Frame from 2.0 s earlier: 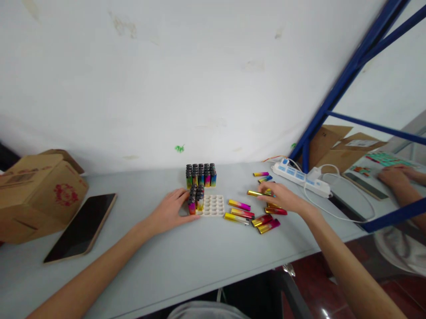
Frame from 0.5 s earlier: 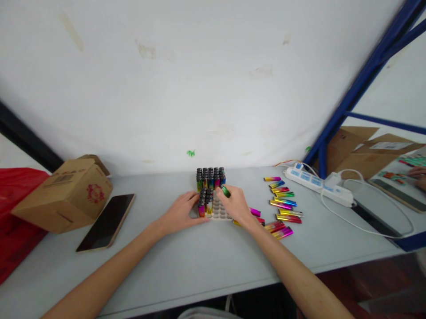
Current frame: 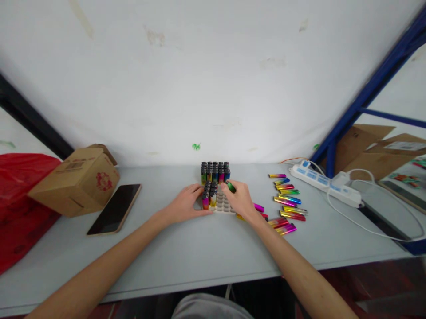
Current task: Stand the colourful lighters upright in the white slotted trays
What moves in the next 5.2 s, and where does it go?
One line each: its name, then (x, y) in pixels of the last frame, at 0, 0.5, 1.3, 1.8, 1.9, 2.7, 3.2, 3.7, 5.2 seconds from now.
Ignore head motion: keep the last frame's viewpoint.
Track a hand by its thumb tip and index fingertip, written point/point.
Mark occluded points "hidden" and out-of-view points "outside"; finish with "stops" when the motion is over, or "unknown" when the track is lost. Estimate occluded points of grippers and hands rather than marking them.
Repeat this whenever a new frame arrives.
green and gold lighter: (230, 187) (227, 187) (214, 202) (210, 203) stops
purple and gold lighter: (277, 175) (277, 175) (277, 175) (277, 175) (277, 175) (262, 186) (244, 167) (234, 176) (231, 185)
right hand: (220, 183)/(230, 194) (218, 184)/(223, 193) (210, 204)/(222, 211) (230, 182)/(237, 193) (251, 172)/(250, 178) (263, 188)/(262, 188) (244, 167)/(243, 168) (226, 174)/(232, 187) (223, 183)/(228, 192)

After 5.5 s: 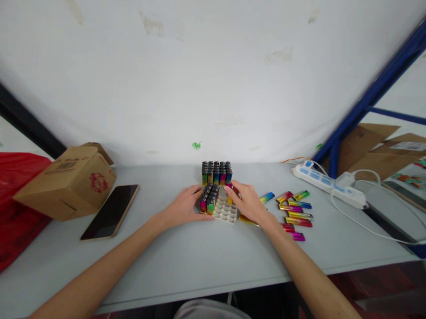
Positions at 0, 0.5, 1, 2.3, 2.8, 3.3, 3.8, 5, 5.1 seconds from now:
blue and gold lighter: (266, 198) (266, 198) (263, 195) (235, 189) (236, 188) (231, 192) (225, 196) (221, 195) (221, 195)
right hand: (224, 186)/(232, 197) (223, 193)/(225, 194) (269, 197)/(265, 196) (233, 175)/(236, 195) (233, 175)/(236, 197) unknown

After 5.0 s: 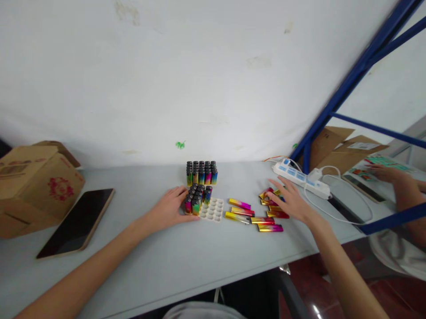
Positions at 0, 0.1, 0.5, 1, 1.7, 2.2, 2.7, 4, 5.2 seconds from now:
magenta and gold lighter: (270, 228) (270, 228) (270, 228) (260, 235) (272, 203) (232, 165) (224, 177) (224, 184) (209, 197)
red and gold lighter: (266, 193) (265, 193) (242, 190) (234, 191) stops
red and gold lighter: (278, 214) (274, 214) (255, 209) (256, 201) stops
right hand: (268, 192)/(267, 182) (266, 201)/(265, 189) (248, 195)/(241, 187) (265, 232)/(266, 219) (272, 205)/(272, 207) (223, 163)/(228, 176) (216, 173)/(221, 187) (214, 180)/(223, 191) (204, 203)/(206, 203)

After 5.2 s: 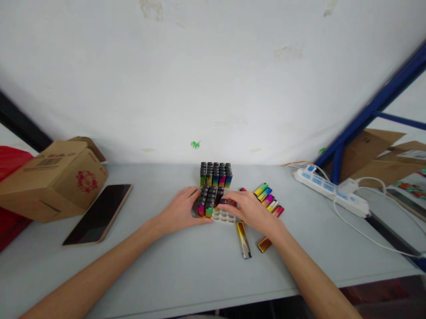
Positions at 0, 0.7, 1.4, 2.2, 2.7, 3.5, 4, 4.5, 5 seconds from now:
green and gold lighter: (260, 190) (261, 188) (251, 181) (244, 189) (240, 190) (235, 190) (220, 205) (217, 207) (217, 207)
right hand: (216, 206)/(219, 206) (254, 186)/(264, 184) (247, 178)/(249, 166) (232, 184)/(246, 197) (228, 186)/(242, 198) (227, 191)/(228, 197) (216, 209)/(216, 207) (232, 189)/(231, 188) (259, 187)/(262, 184)

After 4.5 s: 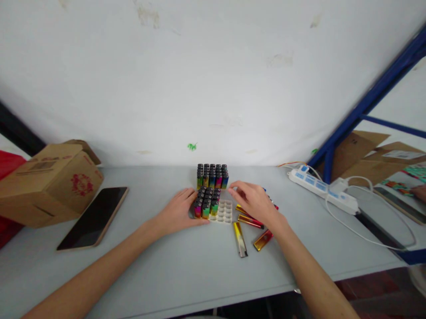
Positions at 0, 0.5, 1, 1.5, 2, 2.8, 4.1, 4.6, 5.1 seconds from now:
blue and gold lighter: (259, 191) (259, 189) (246, 182) (240, 190) (239, 191) (236, 187) (215, 211) stops
purple and gold lighter: (264, 201) (264, 201) (264, 201) (264, 201) (264, 201) (264, 201) (264, 201) (260, 195) (258, 193)
right hand: (229, 190)/(227, 189) (255, 188)/(258, 185) (244, 176)/(240, 175) (228, 186)/(240, 199) (227, 187)/(238, 198) (228, 185)/(228, 190) (211, 216)/(211, 213) (240, 187)/(238, 186) (255, 192)/(257, 188)

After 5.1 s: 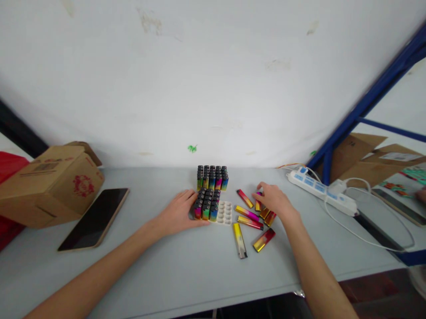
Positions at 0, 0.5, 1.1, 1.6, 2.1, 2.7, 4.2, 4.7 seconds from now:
purple and gold lighter: (258, 194) (252, 182) (245, 190) (241, 192) (233, 194) (224, 195) stops
red and gold lighter: (264, 240) (264, 240) (264, 240) (264, 240) (264, 240) (264, 240) (262, 231) (277, 239)
yellow and silver lighter: (240, 240) (240, 240) (240, 240) (240, 240) (240, 240) (240, 240) (245, 224) (247, 225)
right hand: (255, 194)/(257, 189) (247, 172)/(246, 178) (241, 181)/(245, 197) (237, 184)/(243, 200) unknown

